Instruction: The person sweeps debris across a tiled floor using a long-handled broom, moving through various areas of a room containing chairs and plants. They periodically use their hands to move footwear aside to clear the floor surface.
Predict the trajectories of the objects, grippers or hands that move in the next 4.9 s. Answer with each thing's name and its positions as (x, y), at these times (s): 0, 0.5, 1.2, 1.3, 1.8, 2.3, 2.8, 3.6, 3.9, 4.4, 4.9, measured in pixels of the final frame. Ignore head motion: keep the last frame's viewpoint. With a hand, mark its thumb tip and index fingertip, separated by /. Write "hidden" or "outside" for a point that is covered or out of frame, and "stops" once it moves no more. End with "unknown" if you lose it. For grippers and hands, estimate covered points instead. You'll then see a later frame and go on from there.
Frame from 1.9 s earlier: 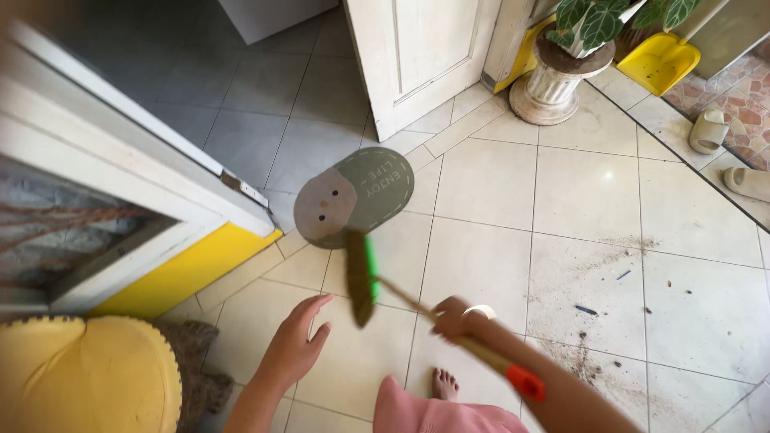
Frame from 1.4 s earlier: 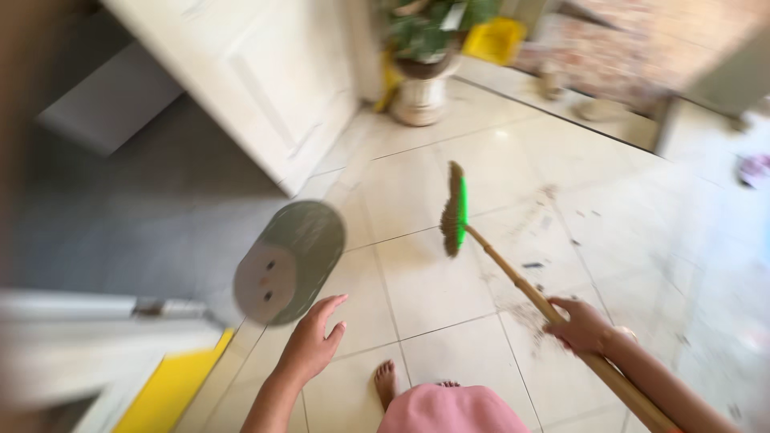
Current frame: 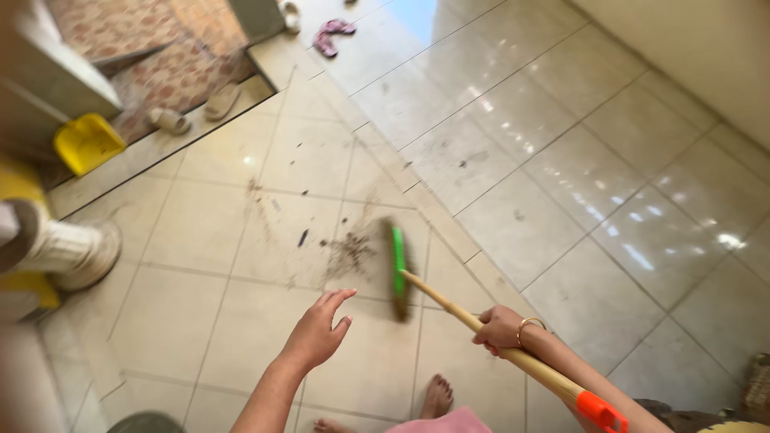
green broom with bamboo handle: (463, 316) (597, 254) (491, 178) (478, 163) (604, 107) (561, 95) (560, 40) (501, 63) (518, 23) outside outside
left hand: (348, 316)/(352, 290) (417, 210)/(421, 191) (438, 128)/(439, 116) (439, 122)/(439, 109) (450, 91)/(445, 76) (479, 66)/(468, 57) (477, 42)/(465, 33) (459, 30)/(448, 24) (452, 0)/outside outside outside
right hand: (479, 343)/(483, 342) (643, 298)/(639, 291) (517, 205)/(519, 205) (506, 185)/(508, 186) (638, 123)/(646, 126) (569, 109)/(575, 108) (601, 44)/(597, 47) (534, 63)/(533, 68) (559, 17)/(550, 19) outside outside

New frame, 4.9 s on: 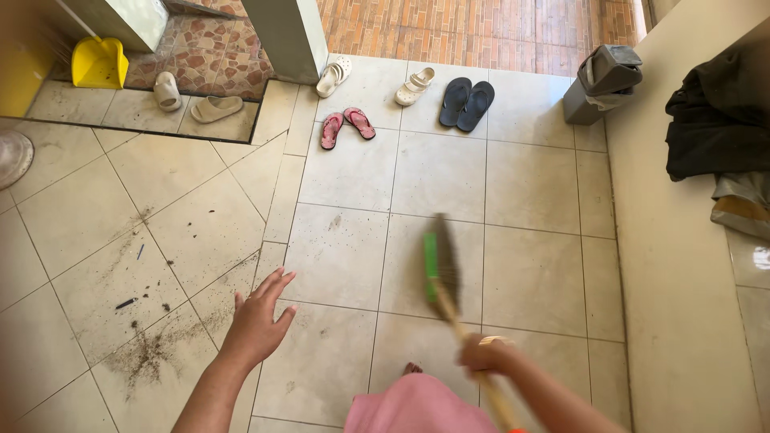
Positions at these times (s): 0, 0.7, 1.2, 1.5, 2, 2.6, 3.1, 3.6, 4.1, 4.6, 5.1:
green broom with bamboo handle: (461, 333) (547, 235) (551, 206) (484, 197) (477, 144) (406, 94) (409, 86) (416, 106) (424, 94) (466, 89) (491, 103)
black flip-flop: (455, 102) (455, 102) (455, 102) (455, 102) (455, 102) (455, 102) (455, 102) (455, 102) (480, 95) (539, 141) (561, 172)
black flip-flop: (475, 106) (475, 106) (475, 106) (475, 106) (475, 106) (475, 106) (475, 106) (475, 106) (498, 86) (564, 144) (575, 188)
left hand: (295, 308)/(294, 274) (357, 226)/(354, 200) (403, 179)/(401, 159) (421, 168)/(416, 151) (471, 154)/(474, 141) (391, 98)/(392, 95) (398, 93)/(395, 88) (403, 109)/(399, 104) (411, 96)/(409, 92) (448, 85)/(449, 81) (475, 96)/(477, 94)
right hand: (475, 363)/(477, 363) (581, 273)/(582, 272) (563, 235)/(565, 234) (495, 211)/(498, 210) (521, 140)/(504, 145) (492, 104)/(488, 112) (469, 114)/(471, 116) (457, 123)/(459, 121) (493, 101)/(491, 99) (555, 145)/(555, 146) (567, 190)/(576, 202)

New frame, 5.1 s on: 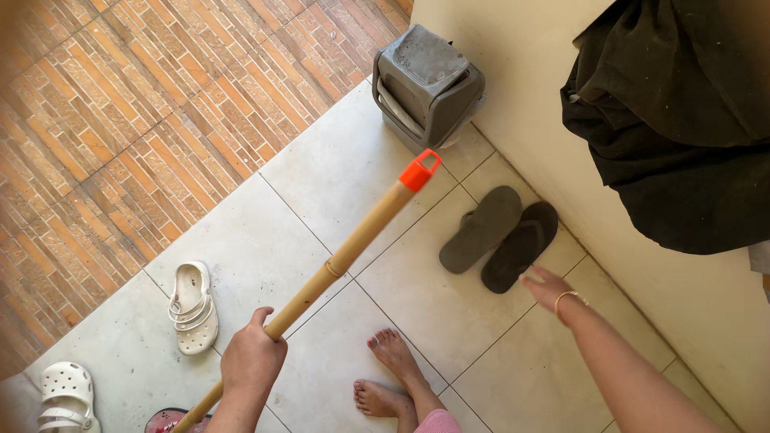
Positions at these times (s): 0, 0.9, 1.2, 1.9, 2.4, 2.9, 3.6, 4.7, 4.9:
green broom with bamboo handle: (307, 296) (318, 282) (331, 281) (340, 279) (337, 266) (334, 263) (291, 222) hidden hidden
black flip-flop: (480, 230) (473, 226) (478, 235) (477, 248) (403, 286) (437, 256) (466, 277) (482, 291) (442, 280)
left hand: (270, 340)/(267, 312) (291, 317)/(287, 294) (301, 313)/(297, 290) (310, 306)/(307, 286) (309, 296)/(307, 274) (302, 292)/(299, 271) (278, 239)/(277, 221) unknown
right hand: (521, 276)/(537, 265) (441, 250)/(451, 232) (439, 238)/(449, 225) (438, 248)/(446, 247) (424, 267)/(431, 270) (458, 254)/(453, 246) (483, 261)/(478, 260) (508, 291)/(496, 284) (465, 284)/(452, 275)

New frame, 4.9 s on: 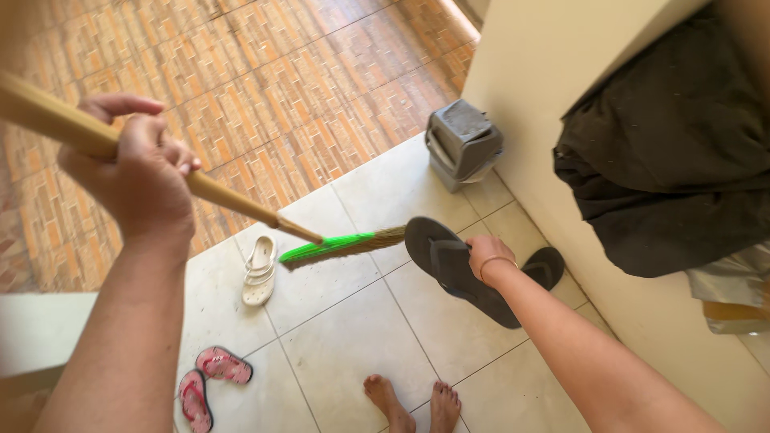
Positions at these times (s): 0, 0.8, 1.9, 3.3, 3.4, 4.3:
green broom with bamboo handle: (199, 185) (114, 213) (252, 208) (560, 359) (548, 312) (531, 326)
black flip-flop: (462, 271) (475, 229) (495, 250) stops
left hand: (150, 127)/(152, 119) (45, 155)/(41, 153) (239, 159)/(248, 163) (468, 395)/(466, 343) (441, 408)/(436, 367) outside
right hand: (474, 253)/(467, 250) (476, 208)/(474, 207) (534, 304)/(540, 291) (600, 390)/(611, 375) (593, 356)/(599, 342) (600, 364)/(567, 325)

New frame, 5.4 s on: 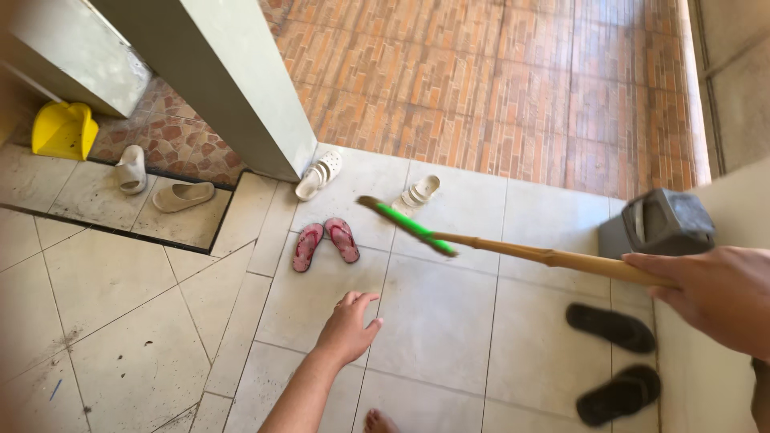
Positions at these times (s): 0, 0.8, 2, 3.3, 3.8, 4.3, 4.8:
green broom with bamboo handle: (565, 259) (289, 190) (280, 181) (313, 176) (332, 169) (377, 173) (445, 207)
white clog: (319, 174) (319, 174) (323, 153) (401, 175) (410, 183) (480, 229) (533, 291)
white clog: (415, 195) (415, 195) (415, 195) (415, 195) (410, 197) (461, 249) (501, 301)
left hand: (382, 322)/(378, 296) (278, 216)/(271, 201) (286, 169)/(278, 157) (318, 176)/(311, 167) (334, 174)/(328, 165) (363, 186)/(360, 173) (422, 225)/(421, 211)
right hand: (646, 288)/(626, 257) (427, 184)/(415, 180) (307, 181)/(316, 175) (415, 183)/(414, 178) (424, 197)/(422, 194) (477, 246)/(480, 240) (515, 306)/(523, 304)

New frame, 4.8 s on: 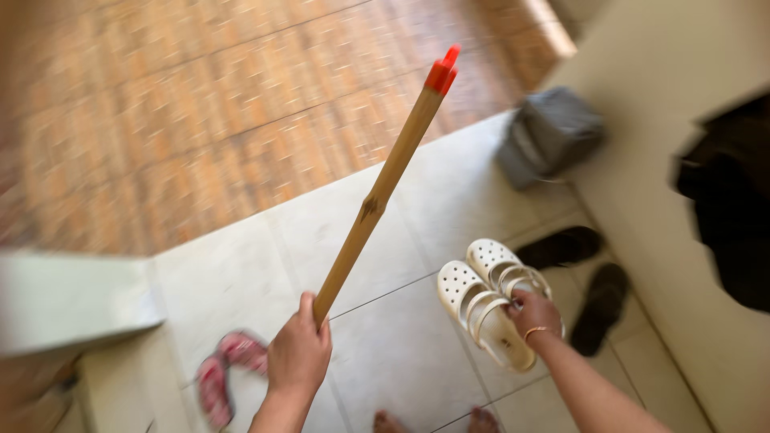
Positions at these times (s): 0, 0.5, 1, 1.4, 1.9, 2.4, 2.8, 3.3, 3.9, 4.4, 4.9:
green broom with bamboo handle: (343, 265) (492, 286) (512, 282) (420, 298) outside outside outside (77, 430) (180, 429) (395, 383) (562, 390)
white clog: (511, 279) (703, 407) (691, 405) (672, 423) stops
white clog: (484, 314) (638, 396) (640, 384) stops
pair of pink flip-flops: (230, 373) (230, 373) (230, 373) (230, 373) (230, 373) (230, 373) (230, 373) (210, 359) (333, 348) (554, 388) (648, 351)
left hand: (325, 315)/(311, 294) (477, 324)/(465, 310) (496, 314)/(484, 306) (409, 339)/(394, 329) outside outside outside outside outside outside/(356, 423) (519, 420)/(511, 405)
right hand: (502, 305)/(508, 294) (657, 409)/(666, 418) (654, 420)/(652, 419) (570, 387)/(570, 378) (386, 401)/(383, 388) (223, 429)/(220, 403) (200, 383)/(204, 356) (215, 375)/(228, 343) (336, 361)/(353, 328) (544, 380)/(553, 368) (645, 389)/(644, 371)

